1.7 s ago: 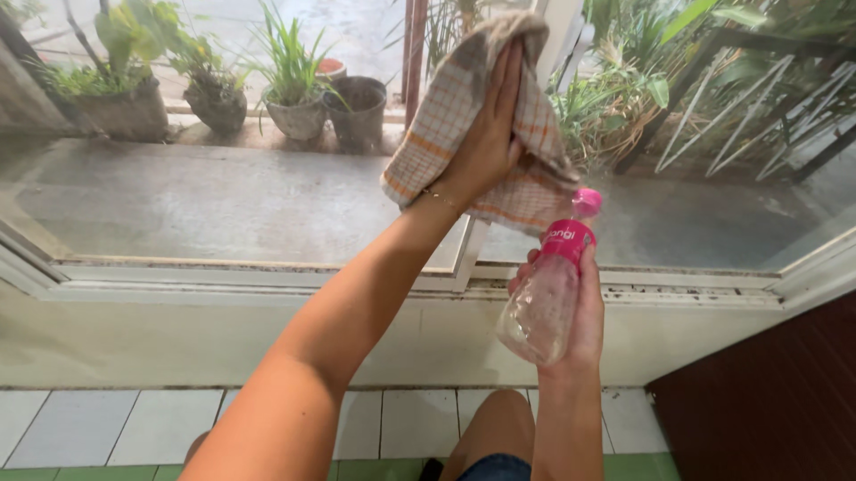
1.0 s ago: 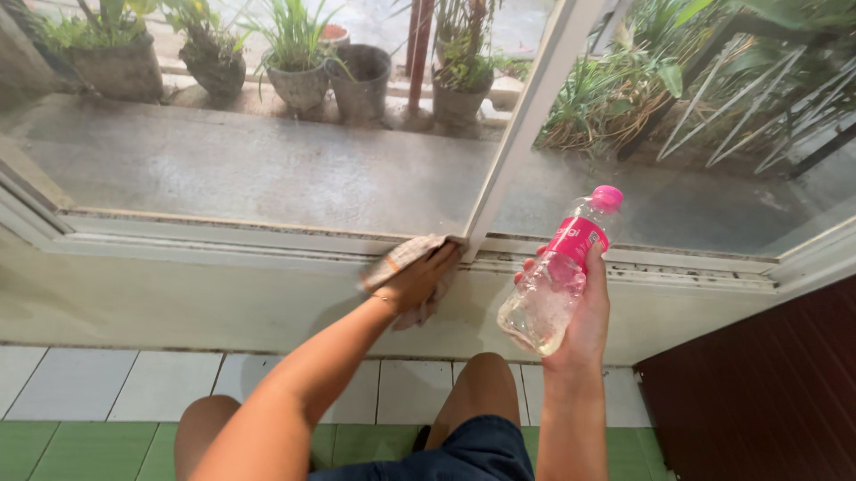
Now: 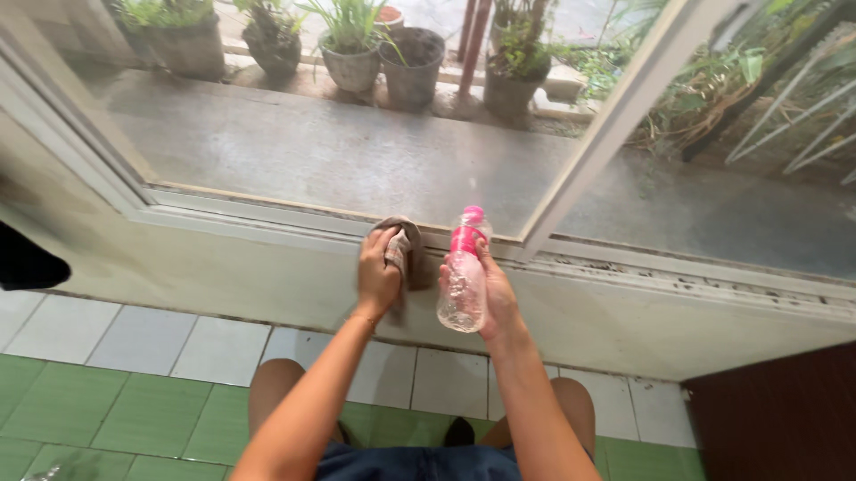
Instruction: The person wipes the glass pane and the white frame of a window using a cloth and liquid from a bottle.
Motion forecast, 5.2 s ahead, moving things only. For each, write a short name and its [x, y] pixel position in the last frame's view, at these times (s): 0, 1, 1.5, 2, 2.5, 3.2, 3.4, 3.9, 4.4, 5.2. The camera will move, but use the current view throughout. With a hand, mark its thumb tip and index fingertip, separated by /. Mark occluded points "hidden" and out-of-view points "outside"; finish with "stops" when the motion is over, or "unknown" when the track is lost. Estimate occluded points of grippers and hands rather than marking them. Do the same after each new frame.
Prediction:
checkered cloth: [404, 258] [429, 275] [347, 250] [243, 240] [350, 244] [439, 201] [457, 231] [463, 258] [473, 260] [426, 258]
clear plastic bottle with pink cap and label: [464, 271] [522, 257] [385, 212] [277, 203] [407, 256] [496, 295] [503, 316] [494, 334] [520, 293] [486, 266]
left hand: [393, 247]/[396, 228] [394, 235]/[414, 229] [299, 207]/[314, 203] [191, 191]/[204, 181] [311, 197]/[335, 185] [485, 226]/[490, 184] [498, 249]/[509, 221] [492, 285]/[517, 255] [489, 287]/[517, 259] [462, 278]/[464, 264]
right hand: [486, 240]/[457, 251] [494, 239]/[506, 242] [357, 209]/[395, 213] [241, 202]/[280, 201] [387, 232]/[390, 238] [500, 277]/[496, 273] [510, 300]/[505, 295] [495, 325]/[502, 314] [506, 290]/[521, 276] [468, 274]/[490, 244]

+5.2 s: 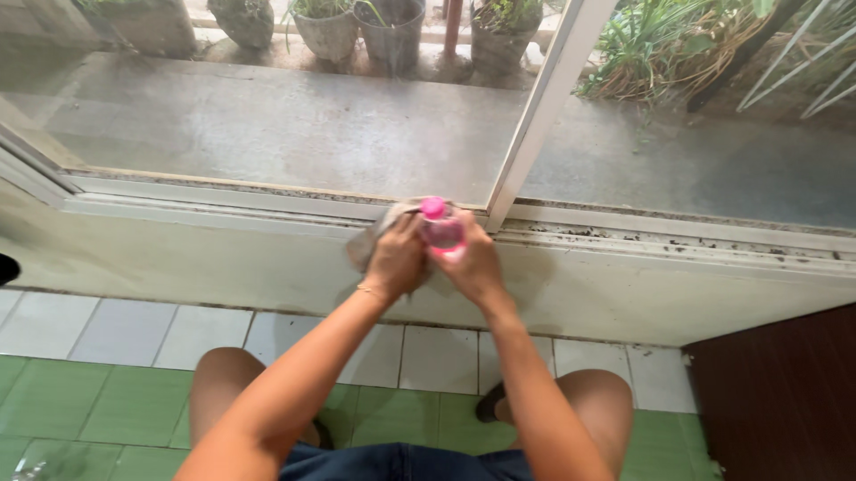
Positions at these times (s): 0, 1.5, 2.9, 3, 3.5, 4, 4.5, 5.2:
checkered cloth: [384, 234] [452, 222] [300, 237] [328, 242] [423, 278] [336, 280] [315, 261] [482, 254]
clear plastic bottle with pink cap and label: [445, 238] [484, 245] [349, 228] [377, 230] [431, 245] [316, 231] [342, 227] [510, 250]
left hand: [424, 253]/[426, 237] [469, 255]/[473, 230] [349, 247]/[347, 220] [372, 245]/[371, 216] [417, 257]/[420, 235] [322, 240]/[322, 213] [339, 243]/[336, 215] [492, 262]/[503, 229]
right hand: [426, 248]/[448, 213] [463, 250]/[487, 229] [331, 237]/[346, 213] [359, 239]/[374, 214] [407, 252]/[432, 222] [298, 248]/[314, 211] [318, 240]/[339, 212] [484, 254]/[514, 235]

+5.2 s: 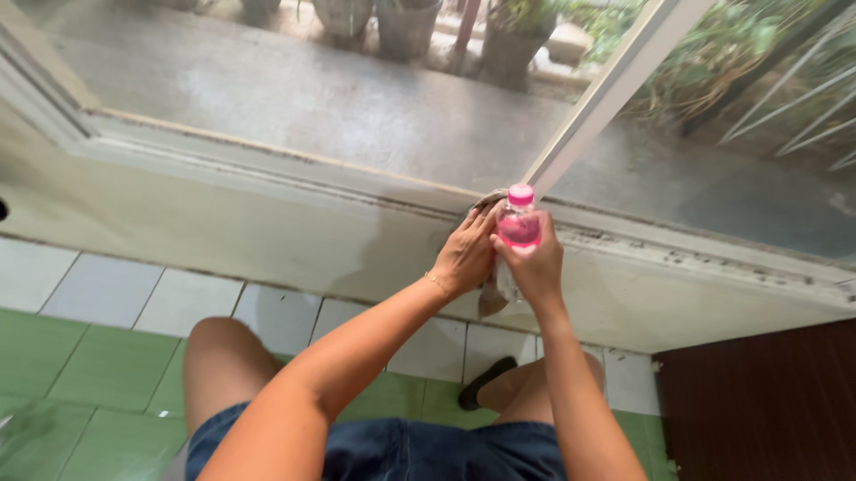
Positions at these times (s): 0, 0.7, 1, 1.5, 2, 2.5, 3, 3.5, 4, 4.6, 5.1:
checkered cloth: [488, 240] [577, 115] [504, 184] [473, 244] outside outside [600, 84] [472, 224] [315, 198] [282, 202] [185, 163]
clear plastic bottle with pink cap and label: [518, 238] [568, 254] [557, 257] [550, 260] [486, 235] [508, 247] [522, 276] [522, 295] [452, 245] [358, 223] [237, 177]
left hand: [496, 249]/[511, 219] [636, 72]/outside [540, 169]/[557, 120] [484, 184]/[498, 156] outside outside [616, 129]/[609, 61] [457, 235]/[478, 220] [313, 216]/[320, 194] [282, 227]/[276, 199] [178, 167]/[170, 151]
right hand: [492, 239]/[523, 225] [550, 238]/[585, 220] [537, 244]/[571, 222] [524, 249]/[557, 228] [463, 227]/[489, 202] [485, 237]/[513, 215] [503, 264]/[526, 251] [506, 276]/[532, 270] [419, 238]/[451, 216] [325, 217]/[351, 216] [200, 178]/[234, 168]

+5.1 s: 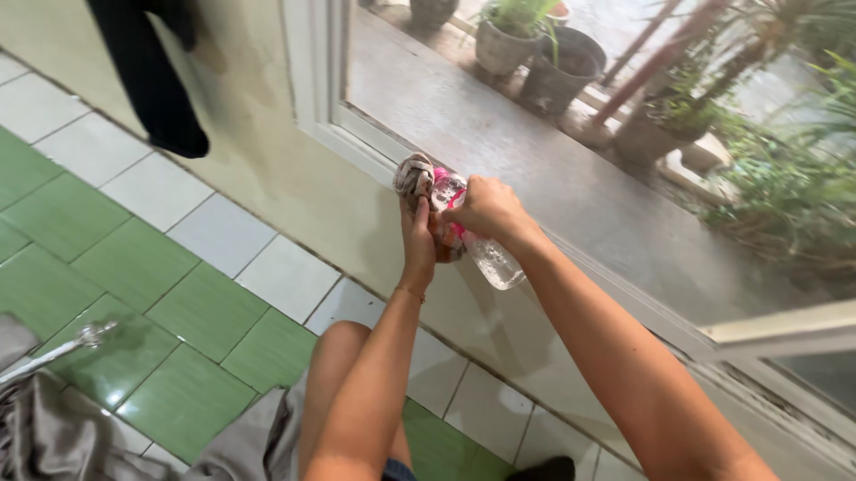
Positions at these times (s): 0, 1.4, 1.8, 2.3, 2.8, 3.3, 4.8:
checkered cloth: [424, 194] [528, 254] [488, 218] [519, 256] [485, 220] [374, 156] [353, 179]
clear plastic bottle with pink cap and label: [473, 227] [547, 281] [571, 316] [601, 341] [569, 336] [549, 343] [397, 174]
left hand: [422, 199]/[411, 176] [528, 265]/[536, 246] [484, 228]/[493, 199] [531, 268]/[524, 235] [482, 227]/[494, 206] [366, 162]/[363, 132] [421, 193]/[395, 164]
right hand: [443, 218]/[469, 216] [537, 260]/[568, 246] [561, 291]/[592, 279] [597, 318]/[628, 310] [560, 315]/[590, 301] [540, 323]/[568, 307] [371, 175]/[393, 147]

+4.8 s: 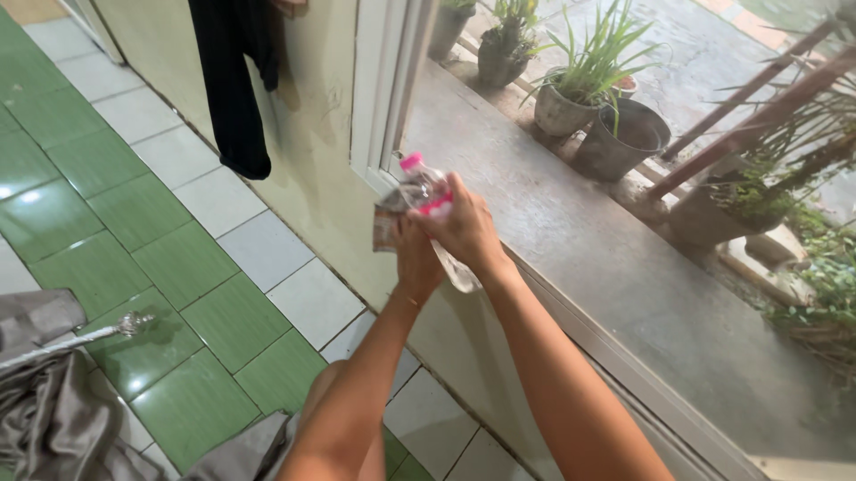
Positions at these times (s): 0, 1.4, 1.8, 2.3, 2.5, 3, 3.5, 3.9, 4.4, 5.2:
checkered cloth: [395, 214] [495, 254] [445, 210] [571, 312] [629, 359] [635, 370] [458, 236] [391, 173] outside [415, 168]
clear plastic bottle with pink cap and label: [439, 218] [516, 282] [476, 242] [612, 364] [685, 424] [691, 438] [499, 263] [431, 193] [491, 204] [510, 236]
left hand: [460, 239]/[439, 206] [493, 292]/[509, 273] [463, 256]/[481, 230] [594, 355]/[615, 332] [653, 405]/[675, 386] [637, 413]/[667, 400] [487, 272]/[494, 238] [427, 204]/[428, 177] outside [435, 169]/[406, 146]
right hand: [413, 215]/[440, 191] [498, 296]/[532, 263] [455, 246]/[484, 225] [589, 351]/[622, 341] [657, 406]/[696, 400] [658, 420]/[707, 410] [474, 271]/[503, 243] [409, 199]/[436, 172] [463, 198]/[502, 172] [485, 234]/[526, 202]

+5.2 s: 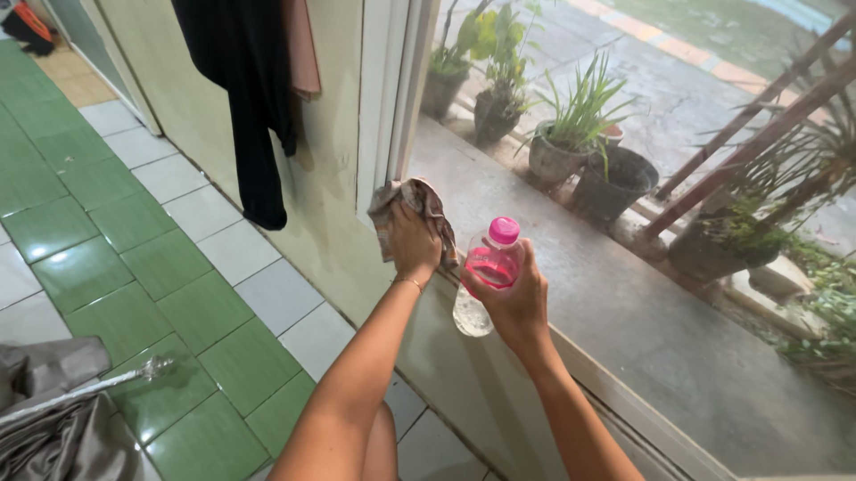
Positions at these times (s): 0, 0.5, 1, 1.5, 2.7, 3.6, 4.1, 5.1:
checkered cloth: [415, 218] [433, 237] [544, 335] [407, 230] outside [620, 452] [565, 398] outside
clear plastic bottle with pink cap and label: [487, 274] [538, 349] [595, 418] [565, 413] outside outside [594, 465] outside
left hand: [431, 218]/[406, 199] [438, 235]/[425, 214] [549, 365]/[557, 331] [412, 245]/[427, 217] outside [623, 469]/[653, 450] [567, 430]/[589, 399] outside
right hand: [465, 273]/[499, 246] [517, 335]/[553, 324] [575, 401]/[615, 395] [549, 396]/[583, 390] outside outside [582, 431]/[603, 446] outside

